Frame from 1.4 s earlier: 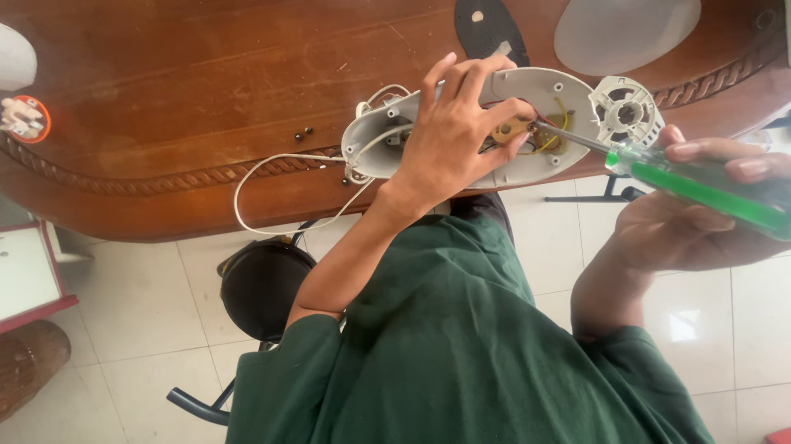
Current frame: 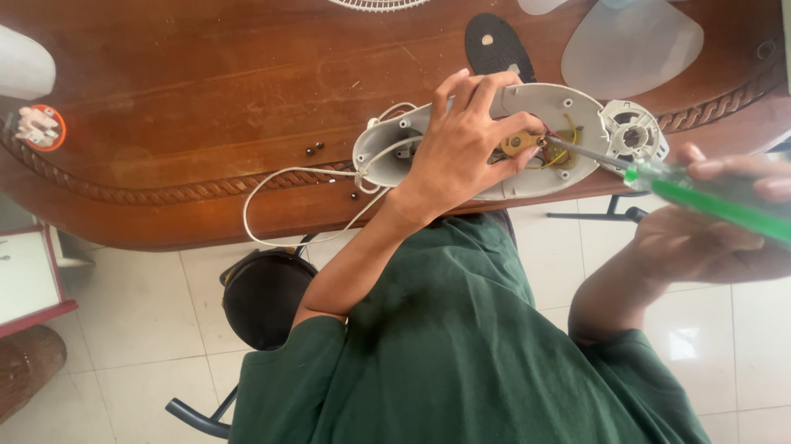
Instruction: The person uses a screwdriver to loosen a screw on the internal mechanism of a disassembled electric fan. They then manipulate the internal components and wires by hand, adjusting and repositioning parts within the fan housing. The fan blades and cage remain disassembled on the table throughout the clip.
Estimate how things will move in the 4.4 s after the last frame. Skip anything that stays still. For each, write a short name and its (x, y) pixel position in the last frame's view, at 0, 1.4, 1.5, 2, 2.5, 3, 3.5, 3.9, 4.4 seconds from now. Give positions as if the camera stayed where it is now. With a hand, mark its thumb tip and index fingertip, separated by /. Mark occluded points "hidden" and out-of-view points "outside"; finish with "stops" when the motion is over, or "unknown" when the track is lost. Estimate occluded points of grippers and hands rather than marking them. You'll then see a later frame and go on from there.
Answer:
green-handled screwdriver: (677, 189) (644, 182) (642, 183) (629, 196) (635, 193) (636, 185) (657, 176) (659, 184) (660, 187)
yellow fan timer mechanism: (519, 142) (515, 147) (515, 149) (514, 156) (515, 158) (516, 151) stops
left hand: (533, 152)/(537, 128) (533, 160)/(530, 141) (537, 163)/(525, 142) (535, 173)/(520, 149) (535, 174)/(521, 151) (536, 167)/(523, 143) stops
right hand: (739, 234)/(750, 208) (636, 216)/(732, 187) (639, 206)/(722, 190) (641, 222)/(681, 195) (674, 227)/(702, 199) (659, 222)/(723, 186) (704, 210)/(734, 185) (684, 238)/(752, 204) (724, 234)/(740, 206)

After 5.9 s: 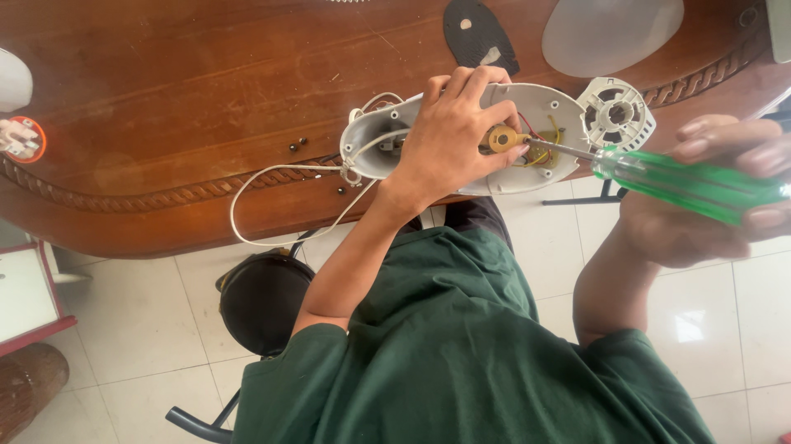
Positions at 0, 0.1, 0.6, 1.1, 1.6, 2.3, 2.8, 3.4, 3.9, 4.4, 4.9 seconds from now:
green-handled screwdriver: (655, 174) (655, 175) (656, 166) (654, 174) (645, 162) (641, 171) (640, 160) (638, 169) stops
right hand: (742, 256)/(737, 190) (700, 254)/(733, 207) (748, 217)/(748, 186) (730, 250)/(739, 198) (714, 210)/(720, 144) (692, 228)/(723, 179) (718, 199)/(746, 157) (669, 208)/(734, 173) (714, 210)/(721, 178) (673, 199)/(742, 171) (699, 217)/(739, 183)

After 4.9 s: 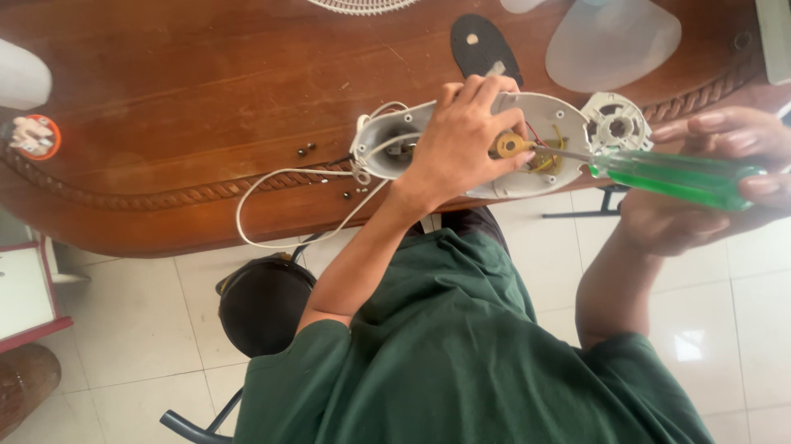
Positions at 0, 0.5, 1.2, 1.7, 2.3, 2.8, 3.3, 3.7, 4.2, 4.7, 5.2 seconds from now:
green-handled screwdriver: (648, 171) (644, 177) (645, 177) (646, 177) (722, 227) hidden hidden hidden hidden hidden hidden
white plastic fan housing: (473, 146) (474, 144) (473, 143) (474, 143) (473, 139) (473, 138) (472, 139) (473, 140) (478, 138) (491, 117) (470, 132)
yellow fan timer mechanism: (510, 146) (509, 146) (508, 144) (508, 145) (507, 140) (506, 139) (506, 139) (507, 140) (512, 138) (526, 115) (510, 108)
left hand: (529, 157)/(515, 135) (526, 157)/(515, 137) (526, 156)/(514, 137) (526, 156)/(513, 137) (527, 152)/(512, 131) (527, 150)/(510, 130) (526, 151)/(508, 131) (525, 153)/(508, 131) (531, 149)/(513, 129) (548, 127)/(531, 102) (529, 118)/(521, 100)
right hand: (701, 217)/(739, 185) (683, 214)/(726, 163) (631, 224)/(730, 195) (673, 216)/(738, 194) (757, 236)/(737, 230) (556, 176)/(571, 170) (522, 153)/(537, 139) (512, 157)/(515, 153) (506, 155)/(506, 144) (527, 138)/(537, 113) (565, 115)/(535, 111)

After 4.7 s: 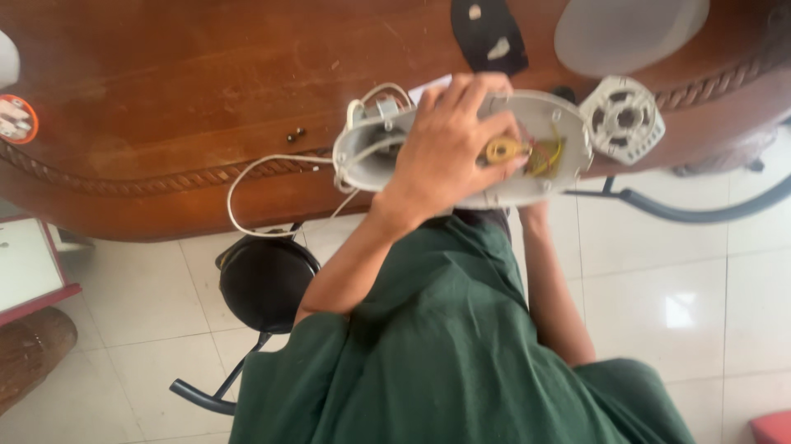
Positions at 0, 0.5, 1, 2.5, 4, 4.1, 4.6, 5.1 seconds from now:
white plastic fan housing: (466, 149) (451, 150) (430, 141) (425, 130) (449, 145) stops
yellow fan timer mechanism: (501, 150) (488, 136) (464, 118) (462, 114) (483, 135) stops
left hand: (522, 164)/(506, 138) (506, 148)/(499, 129) (478, 126)/(478, 110) (485, 117)/(475, 108) (497, 142)/(502, 126) (497, 140)/(501, 128) stops
right hand: (512, 150)/(524, 124) (549, 135)/(521, 124) (514, 93)/(472, 110) (514, 95)/(480, 97) (535, 126)/(505, 123) stops

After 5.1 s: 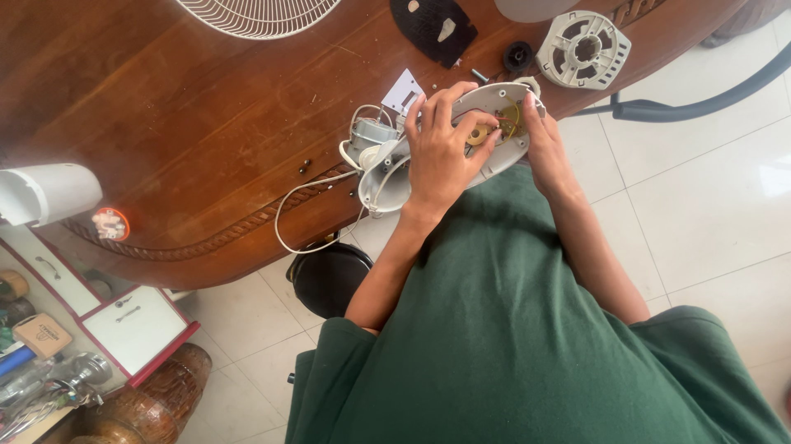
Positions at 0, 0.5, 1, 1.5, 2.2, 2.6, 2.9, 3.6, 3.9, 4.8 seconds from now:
right hand: (533, 98)/(505, 99) (509, 118)/(501, 107) (504, 123)/(501, 108) (504, 120)/(499, 109) (509, 118)/(500, 111) (511, 120)/(499, 113) (510, 121)/(499, 114) (510, 125)/(499, 120) (509, 126)/(500, 121) (505, 129)/(500, 119)

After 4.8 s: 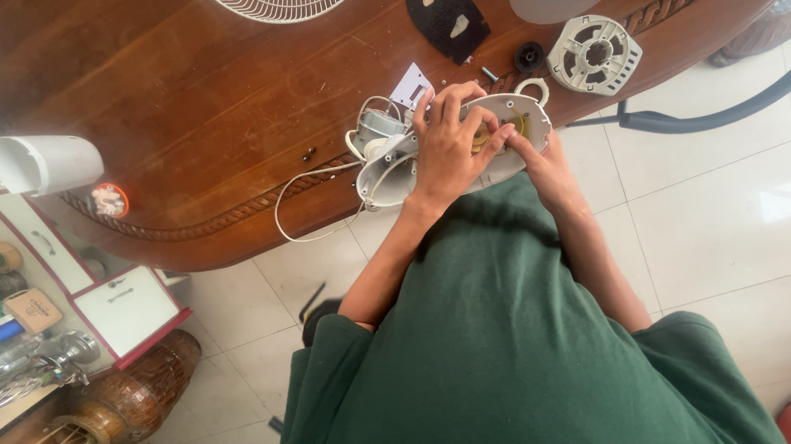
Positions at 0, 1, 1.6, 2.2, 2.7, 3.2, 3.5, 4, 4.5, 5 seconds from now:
white plastic fan housing: (454, 149) (455, 149) (451, 139) (432, 123) (428, 116) (432, 124) (430, 125) (438, 116) (444, 119) (450, 118)
yellow fan timer mechanism: (481, 138) (478, 134) (467, 124) (434, 90) (423, 80) (429, 89) (426, 91) (431, 87) (448, 98) (452, 99)
left hand: (511, 131)/(489, 130) (509, 128)/(489, 123) (473, 174)/(464, 162) (488, 199)/(483, 191) (456, 131)/(446, 123) (454, 125)/(444, 114) (456, 137)/(446, 122) (432, 203)/(420, 184) (387, 144)/(389, 127) (389, 142)/(391, 124)
right hand: (512, 133)/(508, 123) (505, 136)/(506, 120) (492, 124)/(497, 103) (460, 76)/(463, 64) (450, 64)/(458, 48) (458, 73)/(467, 66) (453, 74)/(465, 69) (459, 73)/(463, 69) (494, 71)/(486, 67) (548, 66)/(510, 54)

